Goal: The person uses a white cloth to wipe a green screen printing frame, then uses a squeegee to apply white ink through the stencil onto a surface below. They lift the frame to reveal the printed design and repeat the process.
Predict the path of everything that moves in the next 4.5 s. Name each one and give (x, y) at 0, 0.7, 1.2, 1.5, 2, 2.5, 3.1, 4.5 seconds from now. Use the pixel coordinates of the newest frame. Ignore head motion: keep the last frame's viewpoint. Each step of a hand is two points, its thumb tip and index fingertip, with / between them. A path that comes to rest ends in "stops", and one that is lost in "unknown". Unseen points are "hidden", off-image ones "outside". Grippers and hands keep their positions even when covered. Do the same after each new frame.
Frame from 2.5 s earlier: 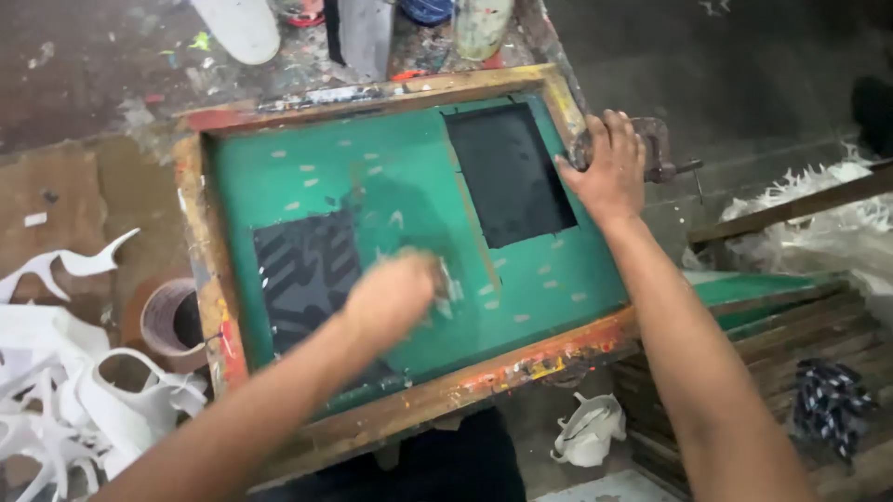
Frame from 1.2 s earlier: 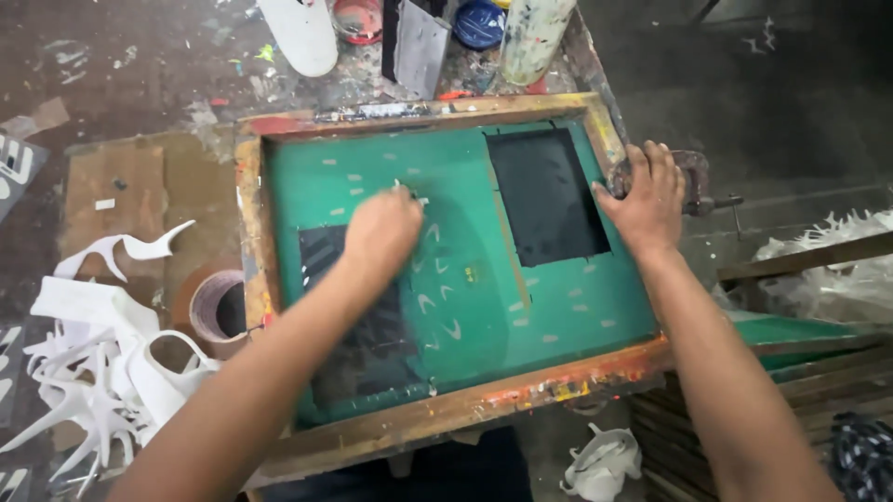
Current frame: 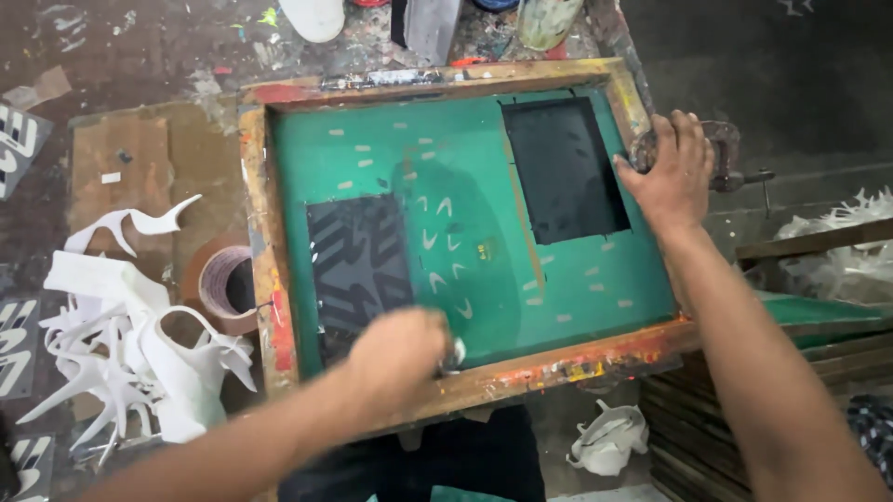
ink-stained white cloth: (452, 354) (466, 349) (442, 361) (475, 349) (524, 341) (394, 329) (434, 271) (419, 150)
left hand: (426, 361)/(432, 358) (438, 359)/(433, 358) (408, 368)/(405, 365) (449, 357)/(448, 355) (501, 341)/(499, 342) (376, 351)/(388, 331) (419, 300)/(426, 279) (418, 185)/(417, 186)

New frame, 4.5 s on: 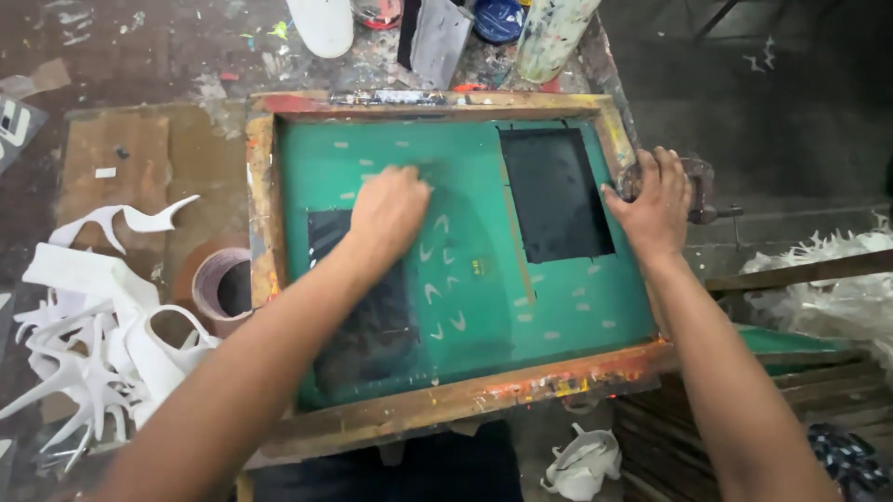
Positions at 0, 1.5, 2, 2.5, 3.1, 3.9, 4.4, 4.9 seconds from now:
ink-stained white cloth: (416, 174) (427, 235) (433, 271) (421, 275) (428, 292) (432, 316) (421, 257) (423, 266)
left hand: (413, 207)/(412, 208) (413, 270)/(416, 269) (419, 309)/(421, 307) (417, 316)/(419, 310) (411, 315)/(418, 299) (417, 335)/(427, 320) (415, 299)/(417, 295) (412, 316)/(414, 304)

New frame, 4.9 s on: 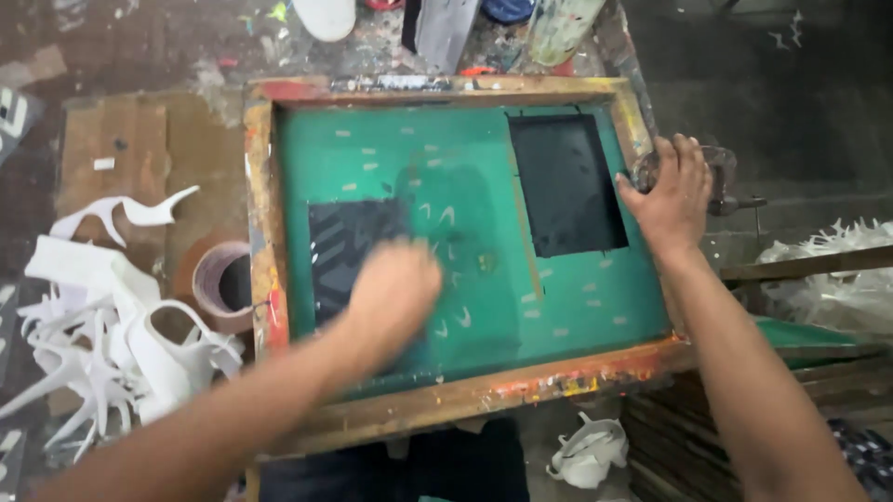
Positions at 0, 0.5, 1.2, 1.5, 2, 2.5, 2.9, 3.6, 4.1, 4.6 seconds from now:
green wooden screen printing frame: (458, 251) (458, 251) (458, 251) (458, 251) (458, 251) (458, 251) (458, 251) (443, 295) (605, 375) outside
ink-stained white cloth: (426, 250) (426, 219) (455, 311) (418, 367) (426, 305) (434, 250) (494, 204) (251, 342) outside (876, 141)
left hand: (414, 300)/(416, 289) (413, 246)/(413, 246) (434, 349)/(447, 337) (395, 410)/(398, 399) (422, 390)/(417, 388) (424, 293)/(430, 270) (488, 232)/(487, 229) (205, 358)/(230, 295) outside (865, 150)/(871, 111)
right hand: (620, 181)/(662, 140) (621, 178)/(661, 140) (621, 180)/(663, 143) (622, 182)/(664, 145) (620, 179)/(662, 138) (617, 177)/(659, 135) (619, 178)/(664, 137) outside/(261, 489) outside unknown

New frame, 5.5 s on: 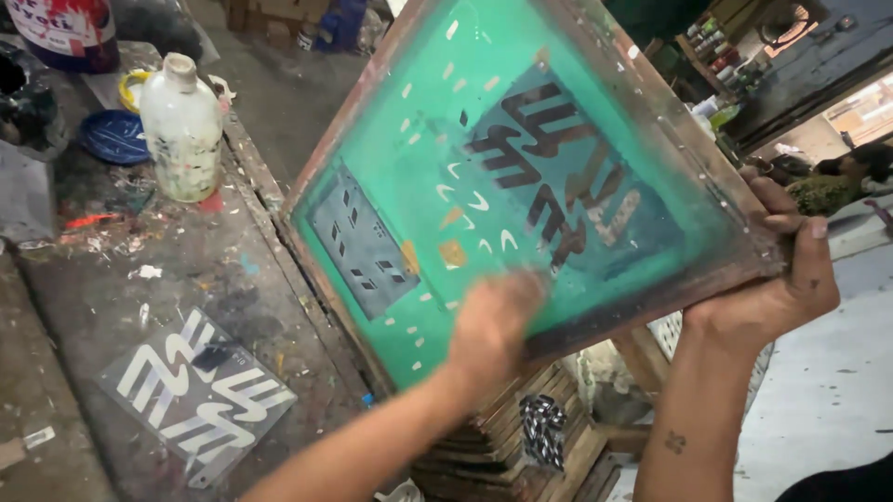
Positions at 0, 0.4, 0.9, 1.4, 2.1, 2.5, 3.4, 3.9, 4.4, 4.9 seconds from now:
green wooden screen printing frame: (502, 188) (501, 188) (508, 201) (508, 193) (511, 185) (509, 187) (512, 201) (419, 293) outside (35, 468)
ink-stained white cloth: (534, 283) (534, 294) (497, 288) (518, 245) (450, 180) (478, 224) (529, 301) outside hidden outside
left hand: (515, 314)/(535, 288) (519, 322)/(541, 294) (476, 292)/(493, 268) (496, 267)/(525, 246) (462, 222)/(478, 195) (472, 256)/(487, 229) (526, 327)/(544, 301) outside unknown
right hand: (824, 230)/(774, 231) (824, 228)/(778, 226) (822, 227)/(775, 227) (814, 232)/(771, 238) (826, 219)/(777, 218) (828, 224)/(781, 223) (832, 232)/(785, 225) outside outside outside

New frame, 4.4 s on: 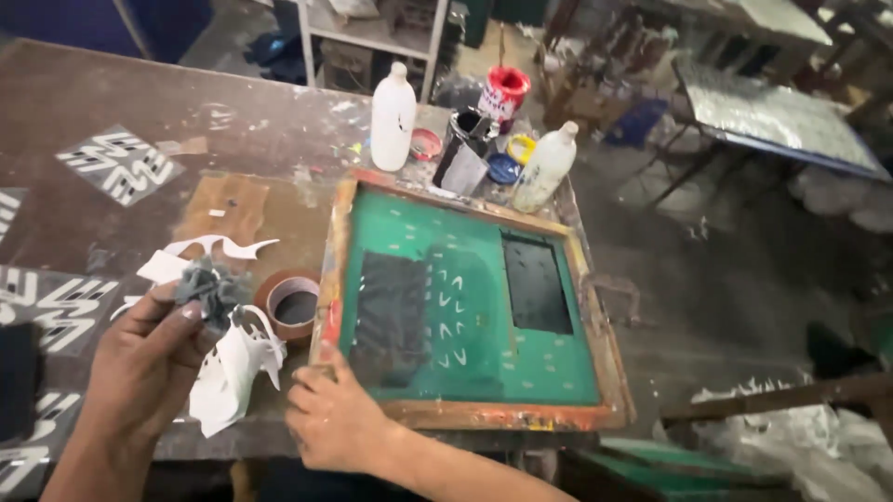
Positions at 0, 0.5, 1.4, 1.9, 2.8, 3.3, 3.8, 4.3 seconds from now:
green wooden screen printing frame: (463, 307) (466, 280) stops
ink-stained white cloth: (212, 289) (293, 240) (246, 221) (317, 188) (305, 247) hidden hidden hidden
metal squeegee with dark blade: (460, 167) (460, 167) (362, 216) (344, 224) (341, 229) hidden hidden (334, 224)
left hand: (197, 311)/(206, 285) (288, 242)/(288, 231) (242, 227)/(245, 207) (321, 202)/(324, 195) (307, 254)/(315, 242) unknown
right hand: (301, 434)/(304, 420) (362, 331)/(366, 318) (384, 195)/(399, 166) (353, 205)/(360, 187) (358, 209)/(363, 192) unknown

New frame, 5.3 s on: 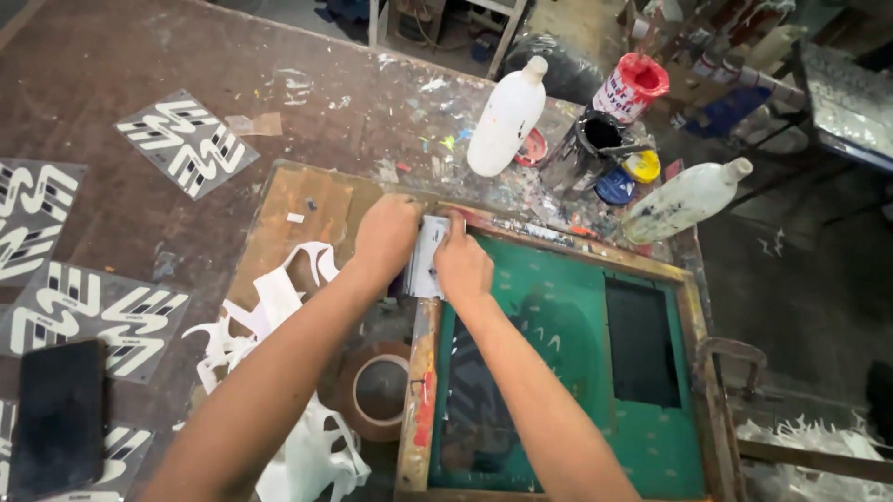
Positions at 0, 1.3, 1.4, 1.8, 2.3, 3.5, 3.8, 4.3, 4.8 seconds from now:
ink-stained white cloth: hidden (405, 271) (409, 231) (401, 280) stops
left hand: (412, 228)/(414, 225) (400, 298)/(413, 278) (406, 266)/(414, 258) (400, 304)/(412, 284) (402, 304)/(416, 284) (414, 233)/(418, 231) (400, 302)/(415, 280) (399, 297)/(416, 277) (399, 307)/(416, 284)

